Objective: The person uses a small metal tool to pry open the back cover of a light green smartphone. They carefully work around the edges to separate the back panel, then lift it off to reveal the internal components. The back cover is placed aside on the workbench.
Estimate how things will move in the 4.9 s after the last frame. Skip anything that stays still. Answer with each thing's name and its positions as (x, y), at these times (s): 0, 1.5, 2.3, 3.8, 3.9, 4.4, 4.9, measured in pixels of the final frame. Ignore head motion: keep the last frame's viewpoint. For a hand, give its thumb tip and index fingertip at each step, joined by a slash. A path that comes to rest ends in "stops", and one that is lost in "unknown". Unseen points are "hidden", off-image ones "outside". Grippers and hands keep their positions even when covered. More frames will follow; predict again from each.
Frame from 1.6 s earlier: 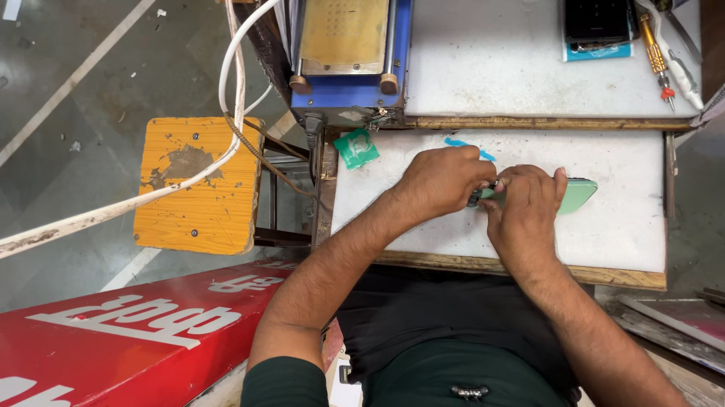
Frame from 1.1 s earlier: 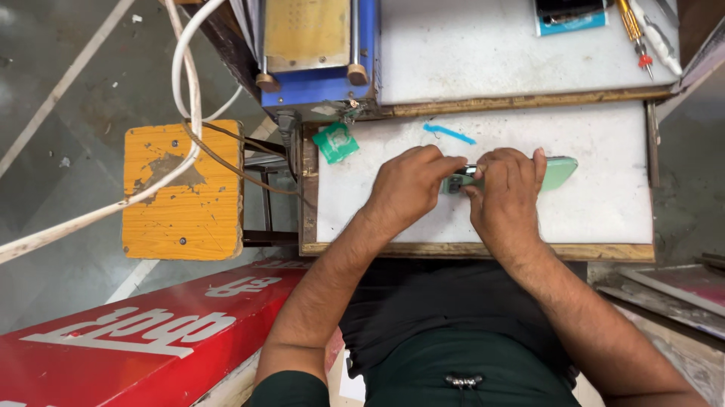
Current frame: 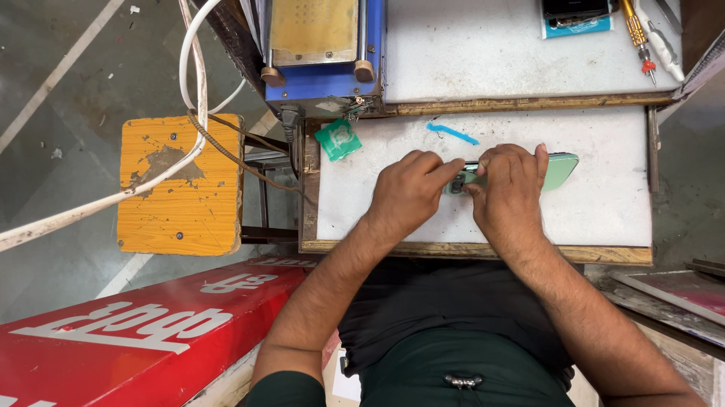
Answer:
light green smartphone: (512, 174) (494, 157) (491, 155) (486, 161) (486, 161) (492, 144) (489, 112)
small metal blade: (469, 166) (438, 152) (433, 156) (426, 180) (425, 179) (421, 171) (417, 164)
left hand: (446, 175)/(461, 163) (431, 156)/(437, 145) (424, 163)/(431, 151) (414, 189)/(419, 178) (413, 189)/(416, 179) (414, 178)/(408, 173) (407, 167)/(405, 166)
right hand: (472, 187)/(481, 170) (455, 172)/(461, 153) (449, 171)/(450, 165) (465, 185)/(450, 189) (466, 185)/(451, 190) (471, 179)/(457, 182) (455, 135)/(450, 112)

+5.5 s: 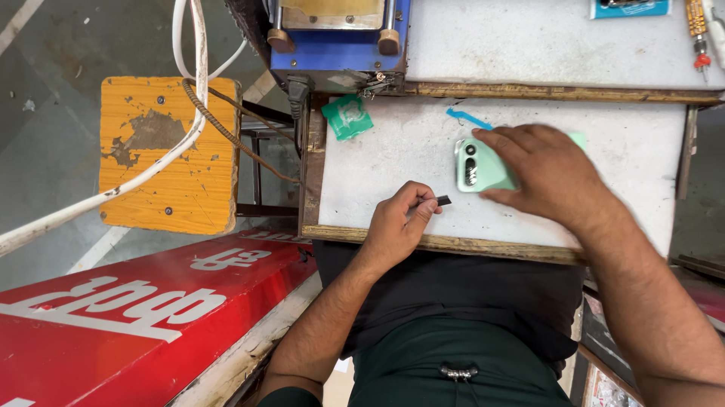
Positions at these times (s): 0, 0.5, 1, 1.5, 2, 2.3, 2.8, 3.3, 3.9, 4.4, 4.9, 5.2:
light green smartphone: (521, 162) (511, 173) (513, 181) (517, 183) (524, 186) (521, 185) (518, 182) (517, 189) stops
small metal blade: (442, 200) (439, 182) (457, 170) (468, 175) (472, 182) (466, 181) (462, 189) (463, 199) (449, 203) (450, 207) stops
left hand: (434, 202)/(433, 201) (432, 189)/(433, 177) (449, 172)/(450, 163) (458, 177)/(467, 166) (462, 183)/(470, 173) (458, 181)/(465, 174) (456, 189)/(460, 183) (449, 203)/(456, 192) (440, 207)/(440, 202) (438, 213)/(447, 204) stops
right hand: (482, 202)/(477, 134) (485, 209)/(501, 146) (483, 201)/(502, 180) (487, 199)/(491, 189) (496, 197)/(493, 195) (493, 200)/(489, 191) (491, 197)/(484, 200) (486, 210)/(480, 207) (494, 215)/(481, 210) (492, 220)/(480, 213) (481, 221)/(479, 218) (480, 221)/(479, 219)

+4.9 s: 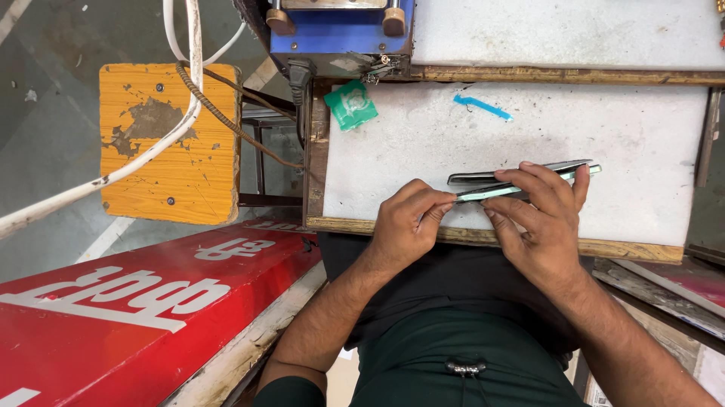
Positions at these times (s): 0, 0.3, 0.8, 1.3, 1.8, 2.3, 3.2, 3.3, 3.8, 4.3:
light green smartphone: (526, 181) (525, 181) (527, 183) (526, 189) (528, 185) (526, 170) (514, 165) (515, 164) (512, 159) (503, 154)
small metal blade: (458, 199) (457, 200) (457, 203) (456, 209) (458, 208) (449, 190) (447, 186) (447, 186) (445, 167) (390, 147)
left hand: (447, 204)/(452, 197) (449, 204)/(452, 198) (450, 208)/(454, 201) (448, 210)/(454, 205) (447, 209)/(454, 204) (444, 191)/(443, 185) (434, 192)/(439, 182) (437, 188)/(438, 184) (440, 168)/(438, 174) (376, 135)/(362, 133)
right hand: (488, 211)/(487, 209) (487, 212)/(486, 209) (487, 214)/(486, 210) (491, 218)/(487, 216) (494, 214)/(489, 215) (493, 197)/(490, 194) (474, 194)/(481, 187) (472, 190)/(481, 186) (471, 179)/(480, 169) (468, 173)/(474, 133)

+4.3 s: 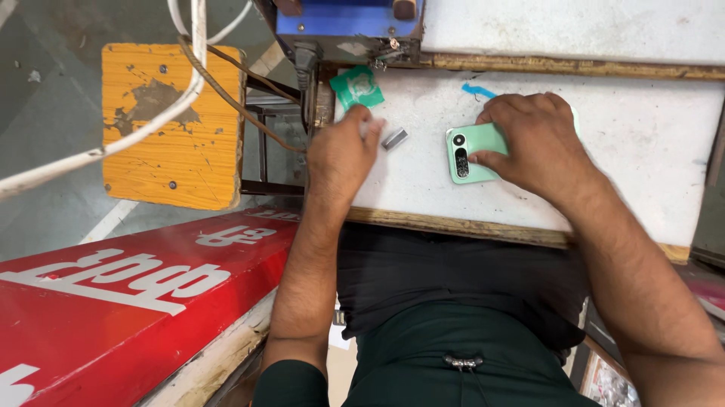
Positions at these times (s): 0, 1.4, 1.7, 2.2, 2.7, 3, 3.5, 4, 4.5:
light green smartphone: (513, 148) (518, 158) (517, 157) (520, 160) (521, 161) (519, 159) (519, 157) (517, 162) (522, 162)
small metal blade: (394, 138) (394, 138) (394, 138) (394, 138) (394, 138) (394, 138) (394, 138) (403, 139) (456, 135)
green plastic pry card: (357, 88) (422, 166) (424, 143) (451, 116) (445, 120) (452, 119) (365, 123) (373, 117) (373, 117)
left hand: (382, 125)/(366, 123) (429, 163)/(429, 152) (430, 146)/(427, 133) (455, 122)/(451, 116) (453, 131)/(446, 124) (458, 124)/(452, 119) (382, 123)/(351, 91) (407, 143)/(396, 128) (454, 145)/(452, 131)
right hand: (476, 167)/(484, 125) (486, 188)/(495, 143) (485, 187)/(499, 149) (485, 190)/(501, 156) (488, 191)/(505, 160) (485, 188)/(503, 158) (486, 187)/(498, 149) stops

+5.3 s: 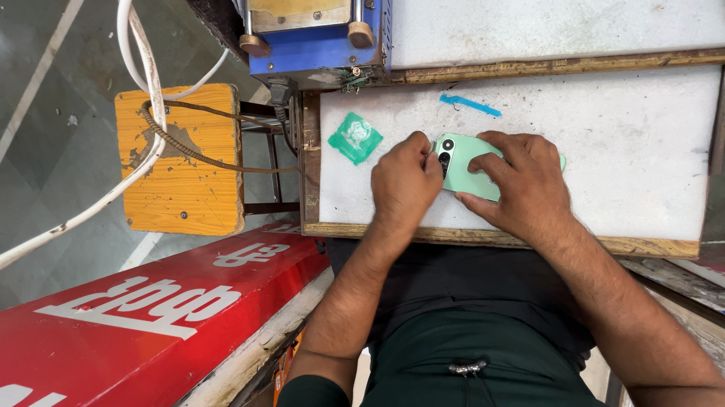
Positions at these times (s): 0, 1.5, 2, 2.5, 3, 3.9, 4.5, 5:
small metal blade: (433, 147) (430, 142) (435, 141) (439, 133) (433, 134) (425, 154) (419, 169) (418, 177)
left hand: (434, 157)/(427, 155) (428, 148)/(421, 147) (436, 147)/(427, 153) (436, 135)/(429, 145) (432, 136)/(424, 148) (425, 148)/(420, 152) (411, 176)/(412, 170) (413, 179)/(415, 176)
right hand: (462, 197)/(477, 167) (463, 197)/(480, 171) (464, 193)/(482, 167) (467, 189)/(485, 167) (461, 190)/(479, 169) (455, 206)/(468, 190) (456, 187)/(446, 175) (452, 185)/(443, 175)

